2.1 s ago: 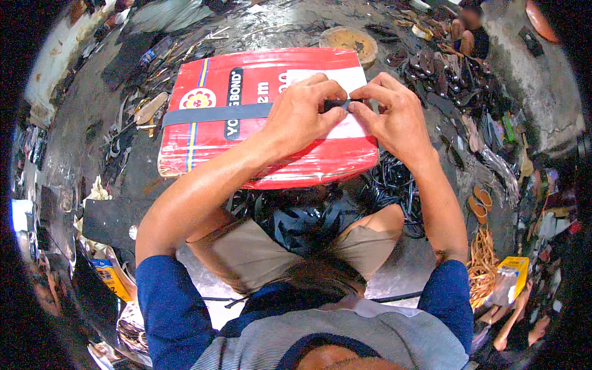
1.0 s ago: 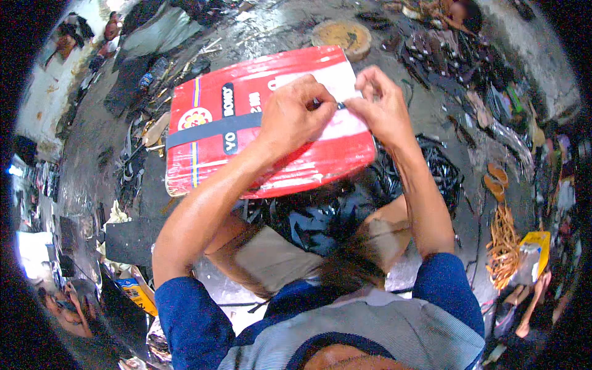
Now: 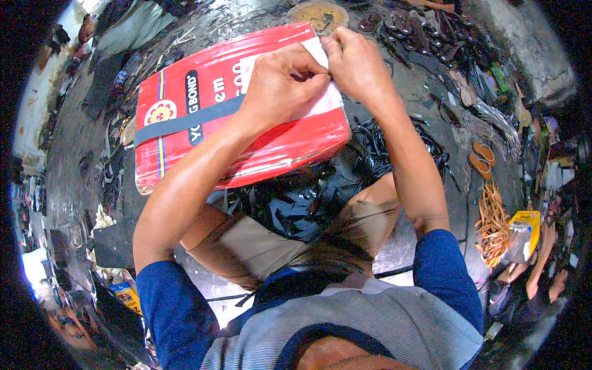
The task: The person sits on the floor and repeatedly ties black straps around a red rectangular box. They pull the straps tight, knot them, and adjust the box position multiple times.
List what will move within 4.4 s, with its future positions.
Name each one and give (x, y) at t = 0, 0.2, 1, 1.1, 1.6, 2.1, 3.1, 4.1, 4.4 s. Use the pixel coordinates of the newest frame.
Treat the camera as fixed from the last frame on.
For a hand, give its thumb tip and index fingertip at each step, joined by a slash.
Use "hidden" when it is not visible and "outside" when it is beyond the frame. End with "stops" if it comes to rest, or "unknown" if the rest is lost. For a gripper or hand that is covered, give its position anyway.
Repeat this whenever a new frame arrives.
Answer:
black strap: (222, 109) (215, 116) (328, 89) (328, 87) (339, 135) (348, 144) hidden hidden hidden
black strap: hidden hidden hidden hidden hidden hidden (335, 178) (212, 106) (200, 120)
left hand: (323, 77)/(320, 74) (320, 77)/(320, 75) (319, 82)/(326, 76) (319, 85)/(330, 77) (306, 92)/(321, 79) (328, 121)/(332, 90) (299, 236)/(303, 183) (124, 134)/(119, 133) (287, 85)/(282, 62)
right hand: (322, 37)/(333, 46) (326, 70)/(327, 76) (334, 146)/(339, 148) (341, 143)/(344, 148) (357, 155)/(363, 152) (367, 148)/(373, 156) (374, 196)/(367, 184) (305, 82)/(305, 81) (302, 82)/(305, 66)

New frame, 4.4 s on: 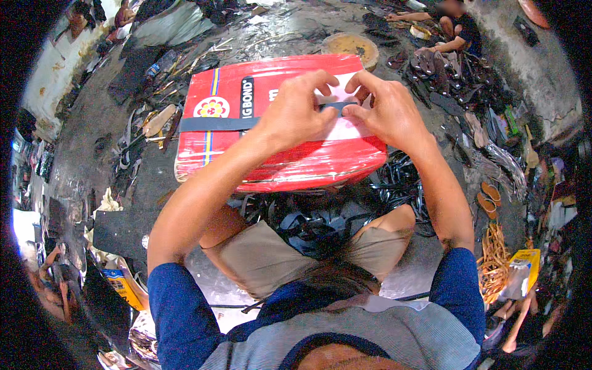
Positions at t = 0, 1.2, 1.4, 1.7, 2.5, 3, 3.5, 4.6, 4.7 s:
black strap: (250, 123) (261, 114) (257, 113) (268, 115) (263, 119) (348, 111) (351, 112) (368, 175) (368, 178)
left hand: (335, 108)/(333, 86) (343, 109)/(339, 108) (342, 104)/(338, 107) (360, 105)/(357, 102) (363, 107)/(361, 105) (359, 101)/(359, 104) (361, 103)/(361, 104) (356, 108)/(377, 96) (356, 107)/(377, 96)
right hand: (349, 107)/(353, 94) (358, 107)/(362, 106) (356, 101)/(364, 99) (368, 94)/(372, 111) (365, 87)/(365, 94) (344, 168)/(346, 173) (351, 174)/(350, 177) (378, 186)/(381, 186) (382, 185)/(384, 186)

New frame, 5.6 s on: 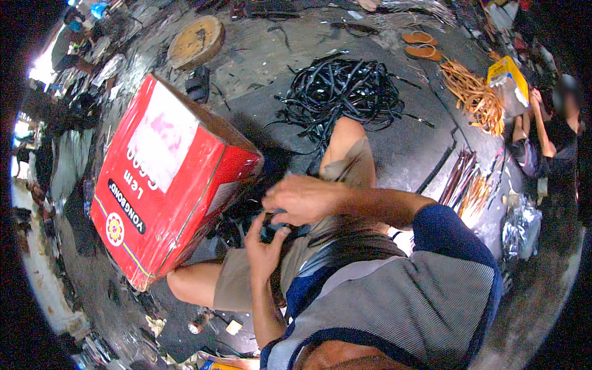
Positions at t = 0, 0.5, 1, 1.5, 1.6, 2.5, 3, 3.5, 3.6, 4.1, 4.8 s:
black strap: (274, 220) (203, 256) (140, 245) (131, 218) (138, 204) (139, 198) (141, 195) (144, 198) (146, 197) (148, 197) (221, 93)
left hand: (285, 229)/(270, 213) (214, 249)/(202, 235) (100, 302)/(86, 295) (142, 149)/(120, 133) (171, 128)/(156, 117) (181, 130)/(174, 126) (176, 128)/(174, 127) (180, 116)/(178, 118) (181, 111)/(180, 114) (182, 109)/(181, 111) (183, 108)/(184, 108)
right hand: (278, 221)/(279, 211) (232, 253)/(207, 231) (195, 181)/(203, 178) (169, 118)/(163, 106) (171, 118)/(166, 103) (189, 119)/(185, 108) (188, 111)/(186, 105) (182, 98)/(196, 95) (187, 91)/(199, 94) (165, 79)/(186, 75) (261, 124)/(268, 125)

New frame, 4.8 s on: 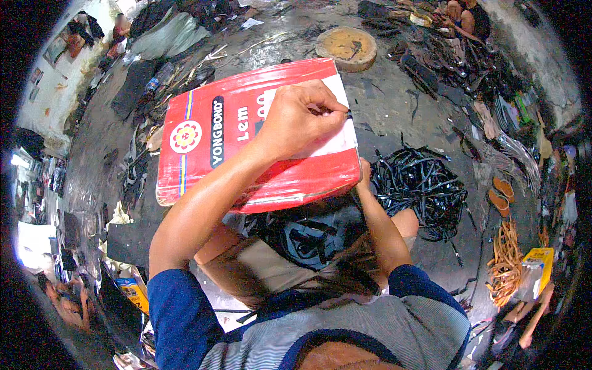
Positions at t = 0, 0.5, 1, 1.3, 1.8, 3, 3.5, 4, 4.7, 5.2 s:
black strap: (350, 116) (343, 115) (352, 114) (345, 118) (373, 170) hidden hidden hidden hidden hidden
black strap: hidden hidden hidden hidden hidden (346, 242) (250, 193) (230, 200) (253, 267) (225, 132)
left hand: (338, 114)/(339, 114) (334, 116)/(336, 112) (330, 122)/(336, 115) (319, 125)/(332, 114) (339, 126)/(354, 103) (337, 254)/(339, 250) (147, 168)/(152, 159) (147, 163)/(154, 164) (247, 251)/(247, 239) (114, 154)/(115, 158)
right hand: (349, 160)/(352, 165) (357, 177)/(360, 179) (367, 179)/(369, 180) (366, 178)/(368, 181) (380, 183)/(383, 183) (344, 254)/(342, 231) (372, 254)/(363, 227) (298, 238)/(301, 234) (280, 292)/(259, 232) (339, 134)/(345, 140)

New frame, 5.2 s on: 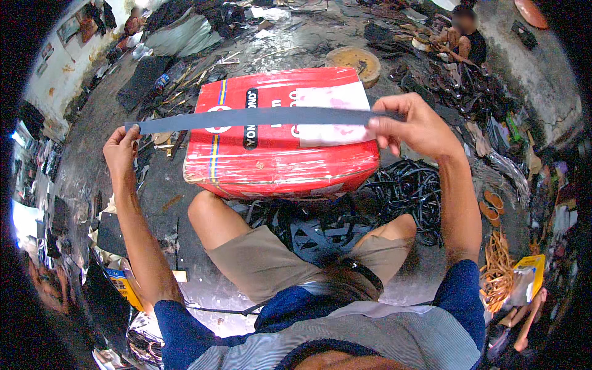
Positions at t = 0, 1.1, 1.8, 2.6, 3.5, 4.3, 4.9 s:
black strap: (264, 116) (271, 126) (269, 126) (277, 122) (362, 130) (362, 157) hidden
left hand: (134, 127)/(133, 132) (347, 124)/(348, 115) (344, 118)/(340, 116) (364, 115)/(361, 115) (365, 118)/(364, 116) (353, 125)/(364, 117) (345, 237)/(342, 217)
right hand: (368, 124)/(370, 131) (362, 124)/(364, 116) (356, 117)/(357, 113) (382, 103)/(373, 121) (361, 188)/(362, 191) (373, 189)/(377, 190) (474, 191)/(471, 192)

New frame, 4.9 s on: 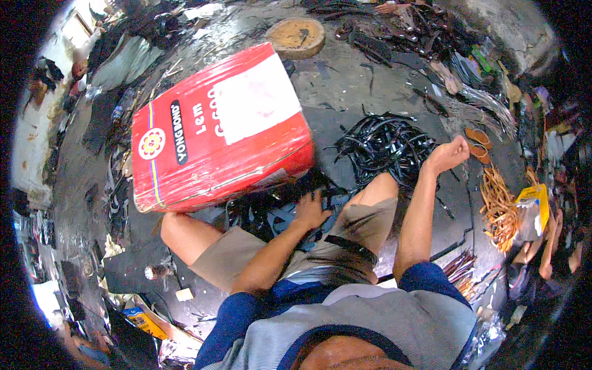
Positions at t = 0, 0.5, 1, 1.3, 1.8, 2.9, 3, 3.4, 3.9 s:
black strap: hidden (321, 209) (317, 208) (211, 166) (214, 128) (201, 130) (201, 131) (197, 132) (204, 128)
left hand: (327, 212)/(320, 193) (312, 210)/(313, 207) (291, 228)/(289, 214) (127, 191)/(134, 191) (148, 122)/(137, 99) (273, 97)/(272, 95) (273, 96)/(271, 95) (276, 94)/(273, 93) (288, 86)/(286, 89)
right hand: (453, 137)/(451, 138) (346, 195)/(344, 182) (345, 211)/(354, 185) (323, 151)/(340, 146) (279, 95)/(282, 90) (289, 88)/(291, 82) (288, 88)/(293, 82) (286, 77)/(301, 84) (303, 56)/(305, 76)

